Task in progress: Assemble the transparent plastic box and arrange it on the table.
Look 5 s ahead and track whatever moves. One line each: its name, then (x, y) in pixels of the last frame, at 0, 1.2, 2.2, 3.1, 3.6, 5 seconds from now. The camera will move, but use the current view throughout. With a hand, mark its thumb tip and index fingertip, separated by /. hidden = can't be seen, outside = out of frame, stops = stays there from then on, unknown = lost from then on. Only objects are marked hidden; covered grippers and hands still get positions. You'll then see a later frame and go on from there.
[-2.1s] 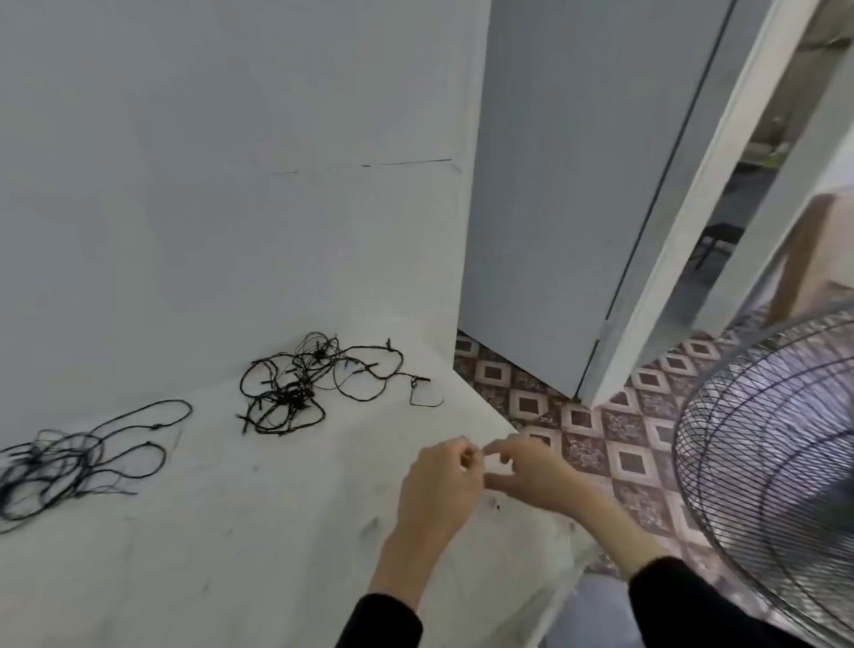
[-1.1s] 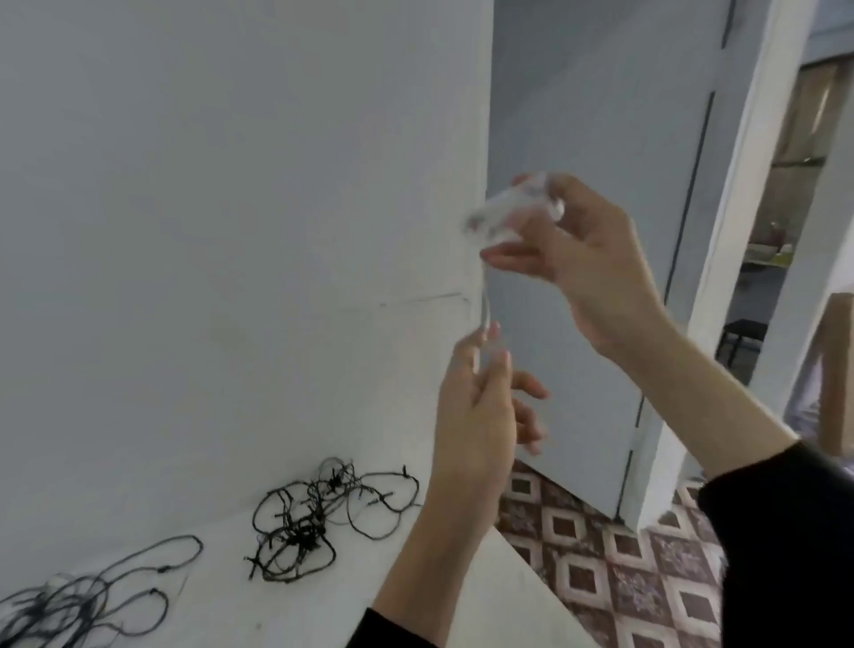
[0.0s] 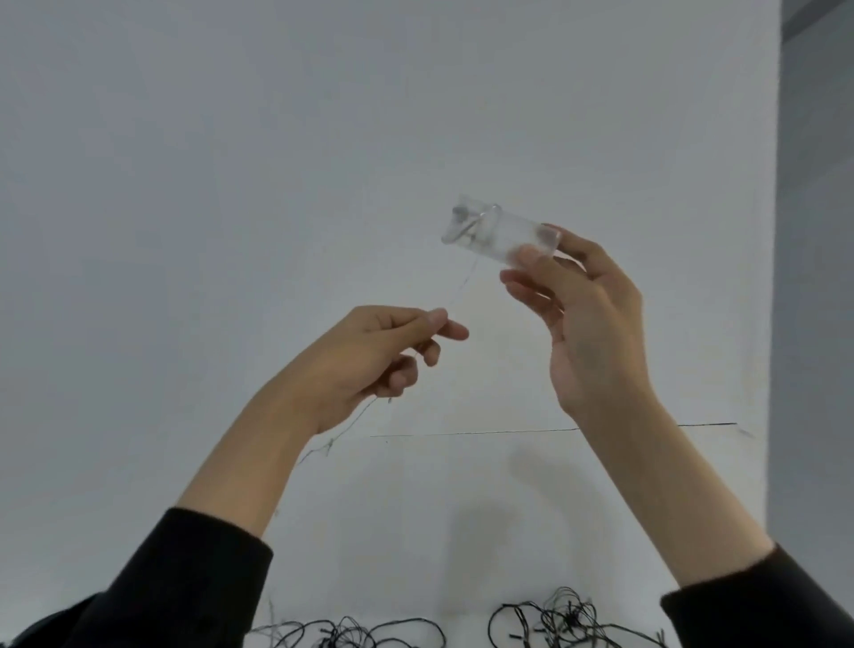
clear battery box with fairy light wire: (499, 234) (522, 283) (454, 357) (443, 468) (442, 399) (418, 475)
left hand: (449, 314)/(468, 339) (433, 366)/(455, 359) (445, 398)/(465, 399) (444, 405)/(450, 413) (434, 427)/(448, 430) (431, 442)/(428, 449)
right hand: (526, 253)/(532, 234) (540, 307)/(558, 301) (484, 378)/(478, 351) (471, 464)/(451, 430) (479, 417)/(454, 395) (459, 470)/(425, 438)

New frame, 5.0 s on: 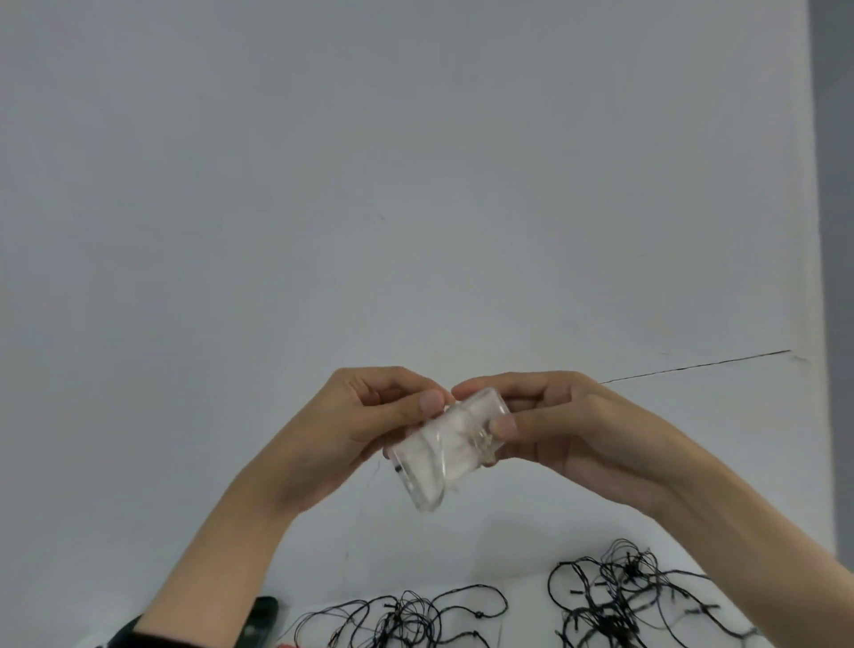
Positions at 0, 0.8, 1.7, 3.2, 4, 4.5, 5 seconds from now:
clear battery box with fairy light wire: (450, 448) (452, 374) (427, 439) (335, 510) (331, 576) (254, 645) outside
left hand: (458, 411)/(457, 419) (443, 439)/(461, 432) (415, 394)/(420, 401) (334, 528)/(344, 561) (343, 583)/(332, 587) (267, 641)/(268, 616) outside
right hand: (493, 437)/(452, 408) (470, 381)/(475, 349) (455, 444)/(439, 407) (355, 534)/(343, 501) (348, 582)/(337, 541) outside/(263, 620) outside

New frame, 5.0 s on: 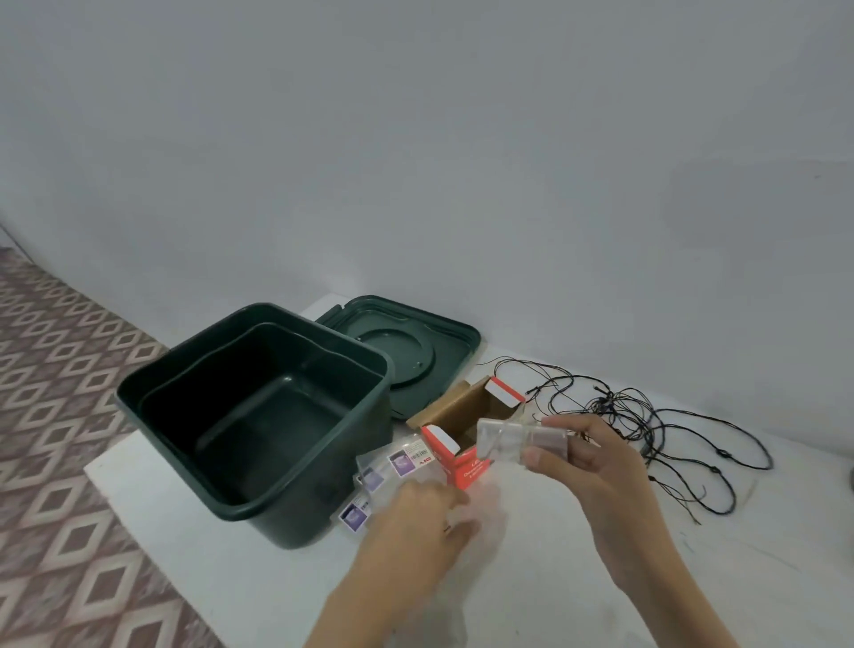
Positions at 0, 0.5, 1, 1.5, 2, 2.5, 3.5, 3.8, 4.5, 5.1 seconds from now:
clear battery box with fairy light wire: (522, 442) (578, 470) (756, 477) outside outside outside outside outside outside outside
clear plastic packet with purple label: (434, 481) (479, 515) (607, 495) (807, 486) outside outside outside outside outside outside
left hand: (482, 505)/(477, 482) (507, 533)/(479, 486) (613, 483)/(584, 468) (715, 406)/(706, 397) (772, 433)/(746, 404) (734, 437)/(725, 400) (733, 496)/(715, 449) (765, 483)/(745, 459) outside/(818, 440) outside/(767, 411)
right hand: (521, 457)/(536, 427) (567, 489)/(585, 458) (743, 515)/(710, 469) outside outside (833, 543)/outside (837, 609)/(826, 607) (842, 628)/(816, 630) outside/(834, 514) outside

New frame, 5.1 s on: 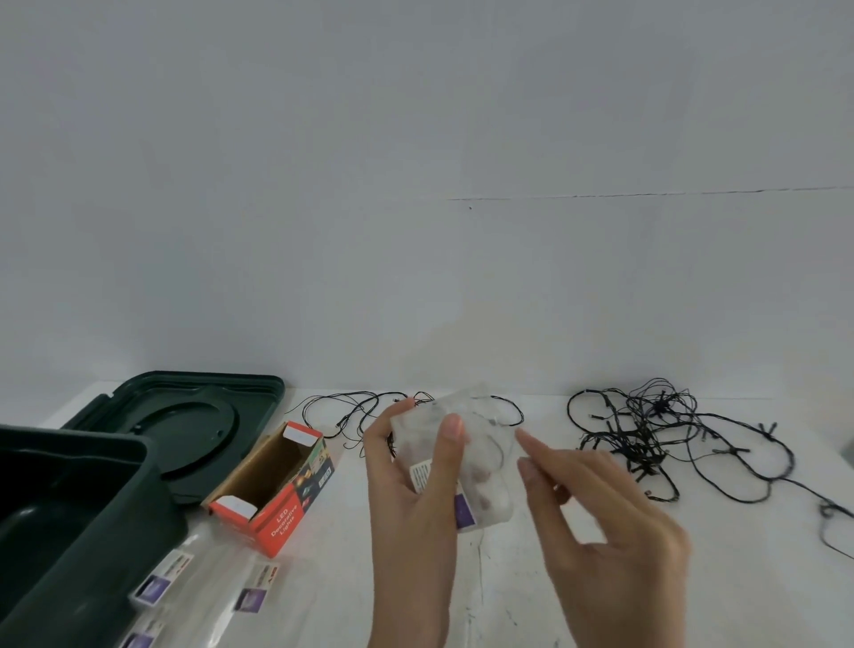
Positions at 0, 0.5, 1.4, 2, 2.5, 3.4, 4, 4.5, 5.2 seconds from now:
clear battery box with fairy light wire: (462, 461) (468, 465) (488, 444) (440, 464) (368, 517) (356, 529) stops
clear plastic packet with purple label: (455, 460) (463, 465) (493, 443) (443, 463) (369, 517) (356, 530) stops
left hand: (458, 422)/(429, 390) (473, 427)/(429, 386) (522, 500)/(456, 354) (452, 517)/(425, 411) (329, 512)/(316, 463) (480, 580)/(481, 541) outside outside outside
right hand: (520, 462)/(506, 441) (526, 462)/(514, 457) (504, 499)/(519, 341) (467, 502)/(441, 389) (370, 542)/(350, 497) (469, 567)/(455, 531) outside/(767, 622) outside outside

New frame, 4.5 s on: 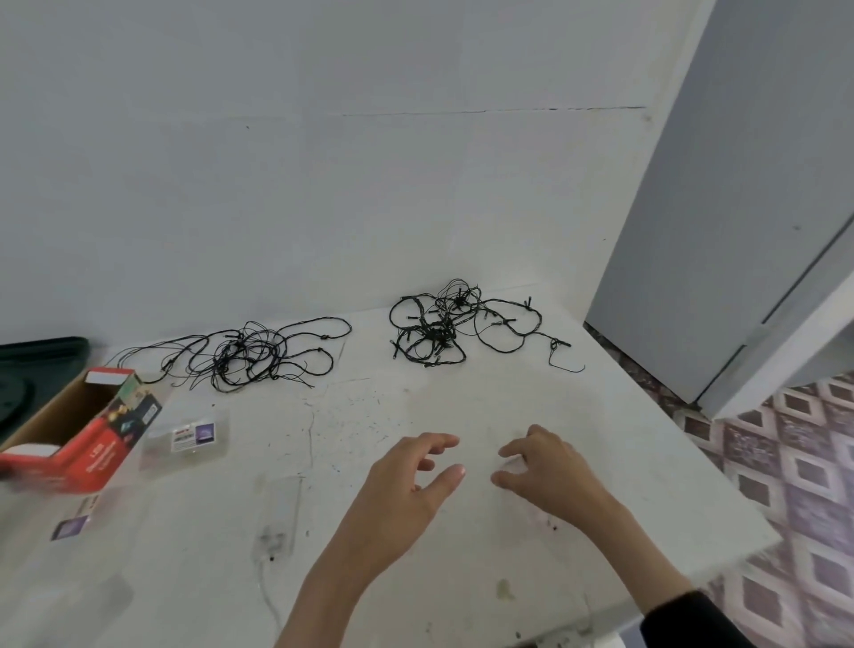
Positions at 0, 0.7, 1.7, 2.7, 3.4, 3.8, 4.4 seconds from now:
clear battery box with fairy light wire: (547, 516) (557, 366) (557, 352) hidden hidden (251, 70) (266, 139)
left hand: (464, 460)/(466, 432) (500, 388)/(515, 383) (494, 303)/(513, 318) (353, 299)/(360, 268) (353, 289)/(376, 261) (357, 274)/(385, 314) (372, 330)/(396, 321)
right hand: (489, 465)/(494, 441) (530, 333)/(523, 331) (531, 347)/(497, 334) (393, 226)/(389, 179) (423, 273)/(391, 241) (393, 254)/(390, 226) (386, 261)/(394, 234)

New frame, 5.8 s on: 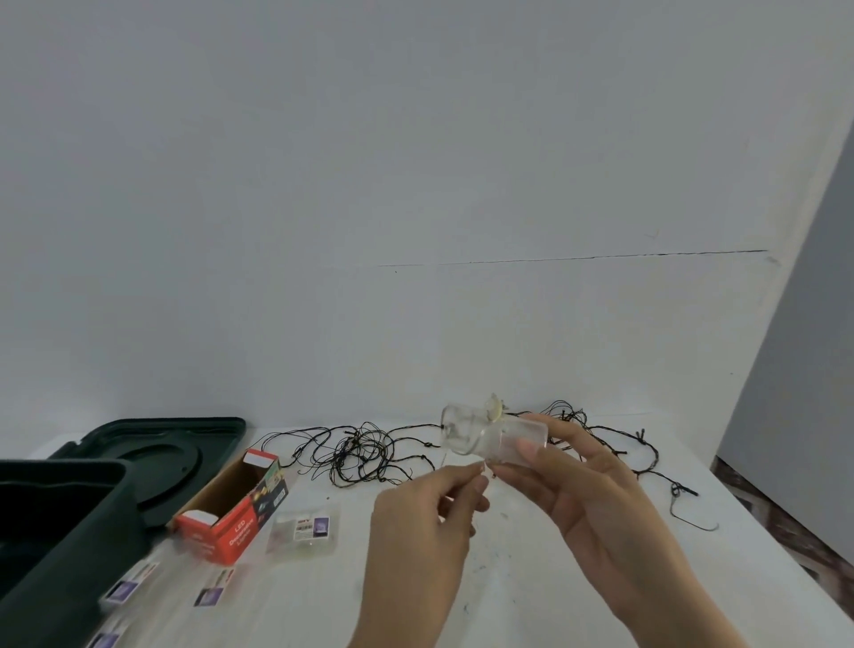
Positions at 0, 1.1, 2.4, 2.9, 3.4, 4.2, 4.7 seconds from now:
clear battery box with fairy light wire: (494, 436) (467, 529) (306, 614) (341, 612) (299, 515) (385, 483) (368, 484)
clear plastic packet with purple label: (220, 599) (220, 599) (220, 599) (246, 588) (254, 523) (330, 499) (339, 495)
left hand: (490, 465)/(508, 464) (484, 511)/(470, 501) (224, 587)/(212, 561) (253, 588)/(239, 548) (299, 528)/(251, 496) (340, 487)/(315, 456) (348, 475)/(318, 439)
right hand: (534, 461)/(513, 423) (480, 518)/(463, 485) (318, 636)/(315, 592) outside/(345, 599) (308, 536)/(323, 504) (383, 500)/(401, 473) (391, 499)/(393, 451)

